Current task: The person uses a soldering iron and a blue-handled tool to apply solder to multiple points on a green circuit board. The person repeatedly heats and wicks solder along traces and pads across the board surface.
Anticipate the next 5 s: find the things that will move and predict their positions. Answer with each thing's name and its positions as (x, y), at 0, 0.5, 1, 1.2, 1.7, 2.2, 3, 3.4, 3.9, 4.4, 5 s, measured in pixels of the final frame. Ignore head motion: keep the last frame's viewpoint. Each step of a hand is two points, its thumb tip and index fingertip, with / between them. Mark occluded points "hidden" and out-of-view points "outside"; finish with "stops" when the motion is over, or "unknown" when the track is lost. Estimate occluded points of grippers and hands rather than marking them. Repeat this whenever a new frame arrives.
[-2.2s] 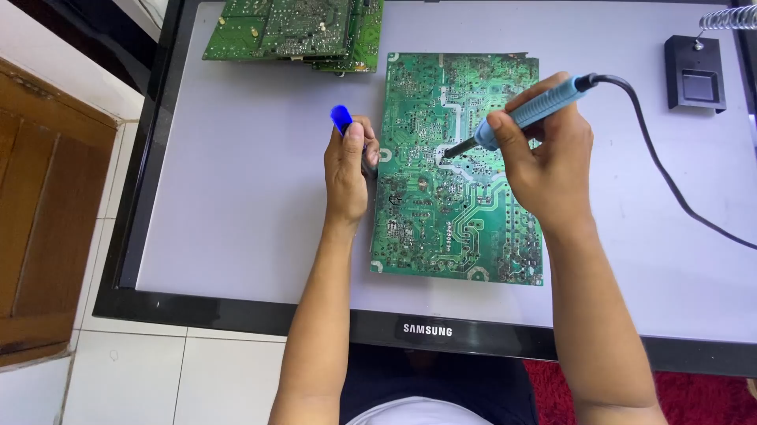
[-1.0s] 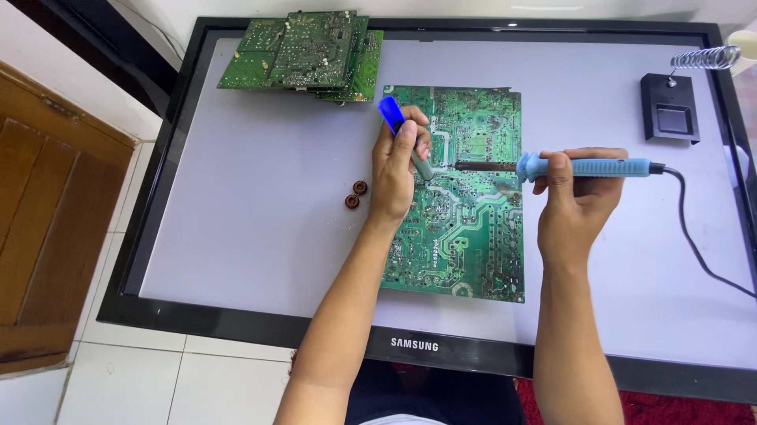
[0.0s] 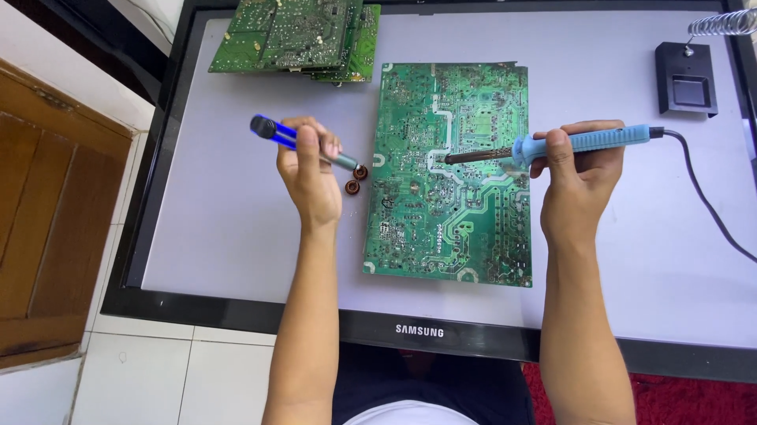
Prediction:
light blue soldering iron: (546, 146) (522, 149) (521, 149) (518, 148) (519, 149) (519, 150) (521, 145) (507, 105) (487, 90) (473, 118) (521, 151)
blue desoldering pump: (305, 144) (343, 151) (342, 143) (339, 145) (337, 147) (337, 146) (344, 151) (348, 153) (321, 151) (315, 136) (384, 127)
left hand: (308, 129)/(314, 135) (331, 135)/(360, 163) (347, 138)/(364, 144) (341, 139)/(358, 147) (340, 142)/(359, 151) (341, 142)/(358, 154) (347, 146)/(365, 157) (350, 149)/(367, 162) (317, 144)/(339, 154) (301, 126)/(328, 138) (379, 116)/(404, 133)
right hand: (556, 129)/(568, 136) (530, 135)/(544, 138) (532, 132)/(543, 138) (526, 132)/(542, 137) (528, 131)/(543, 138) (531, 132)/(543, 139) (538, 122)/(551, 135) (502, 77)/(524, 82) (482, 63)/(506, 68) (452, 112)/(474, 108) (526, 135)/(539, 140)

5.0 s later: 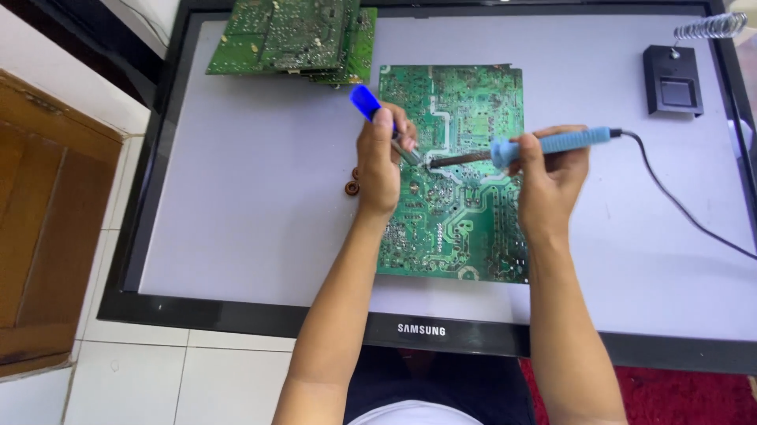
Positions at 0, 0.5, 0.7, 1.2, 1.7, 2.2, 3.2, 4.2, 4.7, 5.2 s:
light blue soldering iron: (520, 149) (565, 147) (566, 145) (526, 153) (523, 148) (521, 147) (519, 150) (524, 151) (526, 151) (525, 142)
blue desoldering pump: (387, 125) (411, 113) (406, 110) (322, 162) (347, 152) (341, 152) (337, 153) (347, 158) (347, 161) (317, 154)
left hand: (382, 115)/(406, 131) (437, 122)/(431, 128) (431, 117)/(431, 121) (288, 162)/(336, 171) (348, 147)/(367, 163) (342, 147)/(361, 159) (339, 149)/(357, 161) (349, 153)/(367, 166) (350, 156)/(367, 169) (311, 147)/(333, 156)
right hand: (525, 133)/(538, 138) (582, 128)/(596, 138) (585, 126)/(596, 136) (533, 136)/(543, 141) (533, 134)/(543, 138) (533, 133)/(543, 138) (528, 134)/(547, 141) (542, 133)/(554, 144) (543, 134)/(553, 145) (533, 132)/(551, 131)

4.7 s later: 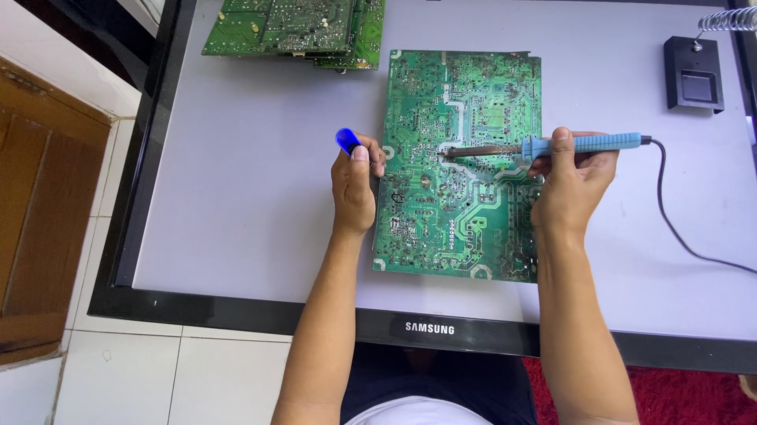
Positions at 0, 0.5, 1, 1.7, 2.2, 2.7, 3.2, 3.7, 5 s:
light blue soldering iron: (544, 146) (546, 137) (580, 143) (616, 141) (549, 143) (539, 143) (510, 95) (514, 144) (547, 144)
blue desoldering pump: (357, 153) (326, 146) (406, 103) (430, 97) (335, 146) (355, 136) (360, 135) (354, 141) (414, 95)
left hand: (361, 149)/(378, 163) (320, 139)/(342, 149) (406, 95)/(425, 112) (458, 103)/(455, 105) (303, 136)/(346, 158) (358, 129)/(381, 147) (369, 130)/(387, 140) (362, 135)/(376, 151) (412, 75)/(430, 100)
right hand: (564, 128)/(573, 140) (556, 127)/(574, 126) (593, 128)/(612, 134) (635, 126)/(647, 134) (559, 132)/(576, 133) (541, 138)/(560, 132) (503, 77)/(532, 80) (507, 126)/(533, 130) (559, 127)/(572, 132)

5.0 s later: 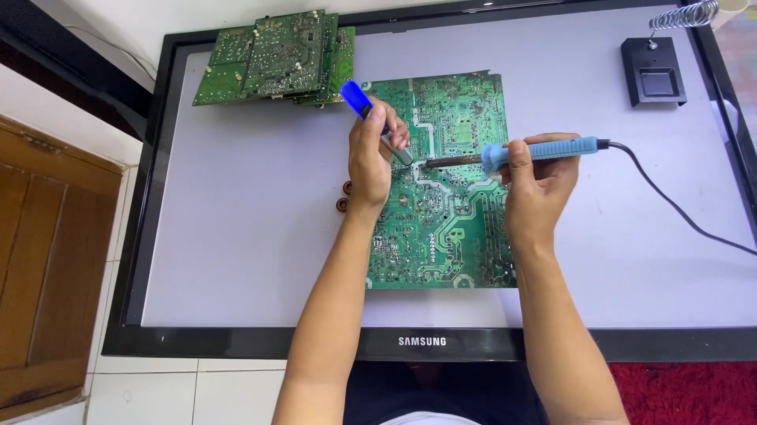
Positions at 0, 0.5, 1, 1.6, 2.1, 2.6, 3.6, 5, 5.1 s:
light blue soldering iron: (509, 155) (550, 148) (515, 150) (510, 159) (499, 128) (448, 107) (505, 162) (536, 150) (525, 153)
blue desoldering pump: (377, 124) (392, 123) (291, 168) (323, 176) (326, 172) (328, 172) (344, 134) (344, 125) (311, 143)
left hand: (372, 107)/(393, 127) (414, 119)/(417, 128) (279, 160)/(308, 168) (305, 161)/(339, 188) (331, 162)/(346, 182) (335, 165)/(346, 181) (340, 119)/(363, 135) (375, 123)/(375, 116) (320, 139)/(331, 147)
right hand: (516, 138)/(530, 141) (565, 129)/(574, 138) (526, 132)/(536, 139) (513, 142)/(530, 148) (497, 109)/(520, 113) (434, 98)/(465, 100) (502, 143)/(518, 147) (548, 133)/(562, 141) (536, 137)/(550, 144)

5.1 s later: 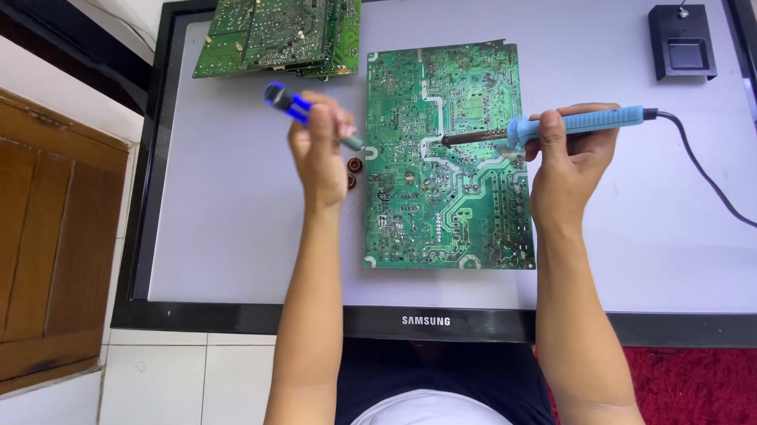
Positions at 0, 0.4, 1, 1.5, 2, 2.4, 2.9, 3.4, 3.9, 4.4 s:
light blue soldering iron: (539, 128) (525, 130) (512, 131) (479, 106) (476, 134) (520, 127) (539, 128) (563, 126) (535, 130) (520, 137)
blue desoldering pump: (312, 116) (313, 153) (328, 141) (329, 141) (324, 143) (323, 114) (388, 100) (407, 90) (308, 124) (317, 159)
left hand: (322, 110)/(334, 120) (273, 143)/(327, 161) (331, 131)/(352, 145) (334, 134)/(345, 149) (327, 135)/(341, 149) (318, 101)/(343, 118) (385, 83)/(406, 100) (438, 89)/(435, 99) (313, 108)/(330, 112) (276, 149)/(332, 166)
right hand: (552, 109)/(567, 117) (537, 108)/(548, 115) (506, 116)/(525, 116) (462, 111)/(477, 100) (459, 140)/(474, 130) (515, 117)/(533, 118) (541, 110)/(554, 115) (570, 110)/(582, 119) (542, 114)/(554, 121) (507, 125)/(529, 127)

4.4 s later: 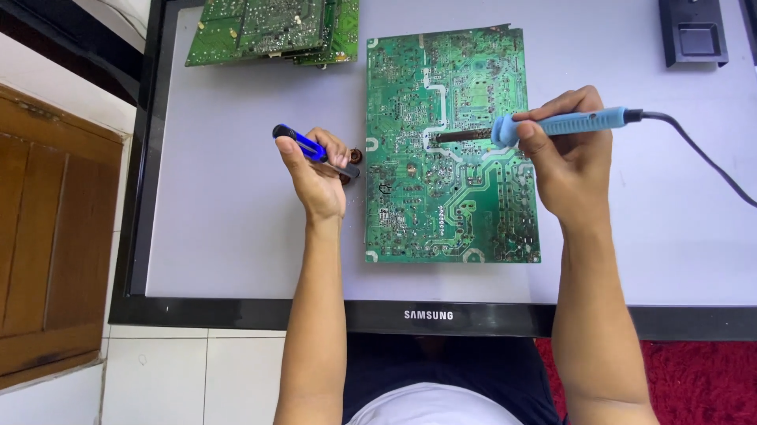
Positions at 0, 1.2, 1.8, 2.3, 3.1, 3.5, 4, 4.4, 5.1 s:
light blue soldering iron: (528, 128) (525, 116) (532, 122) (531, 124) (566, 120) (567, 120) (540, 127) (543, 126) (550, 130)
blue desoldering pump: (316, 152) (331, 136) (306, 115) (388, 91) (403, 89) (388, 94) (305, 148) (317, 162) (333, 155)
left hand: (273, 142)/(331, 159) (331, 129)/(352, 142) (293, 101)/(326, 113) (376, 73)/(401, 91) (421, 91)/(428, 98) (412, 86)/(419, 90) (282, 140)/(314, 129) (292, 151)/(331, 172) (340, 149)/(353, 159)
right hand: (514, 115)/(537, 118) (517, 104)/(539, 106) (532, 105)/(547, 108) (533, 108)/(546, 113) (573, 100)/(585, 107) (577, 99)/(588, 107) (546, 105)/(564, 109) (552, 109)/(571, 111) (557, 111)/(571, 119)

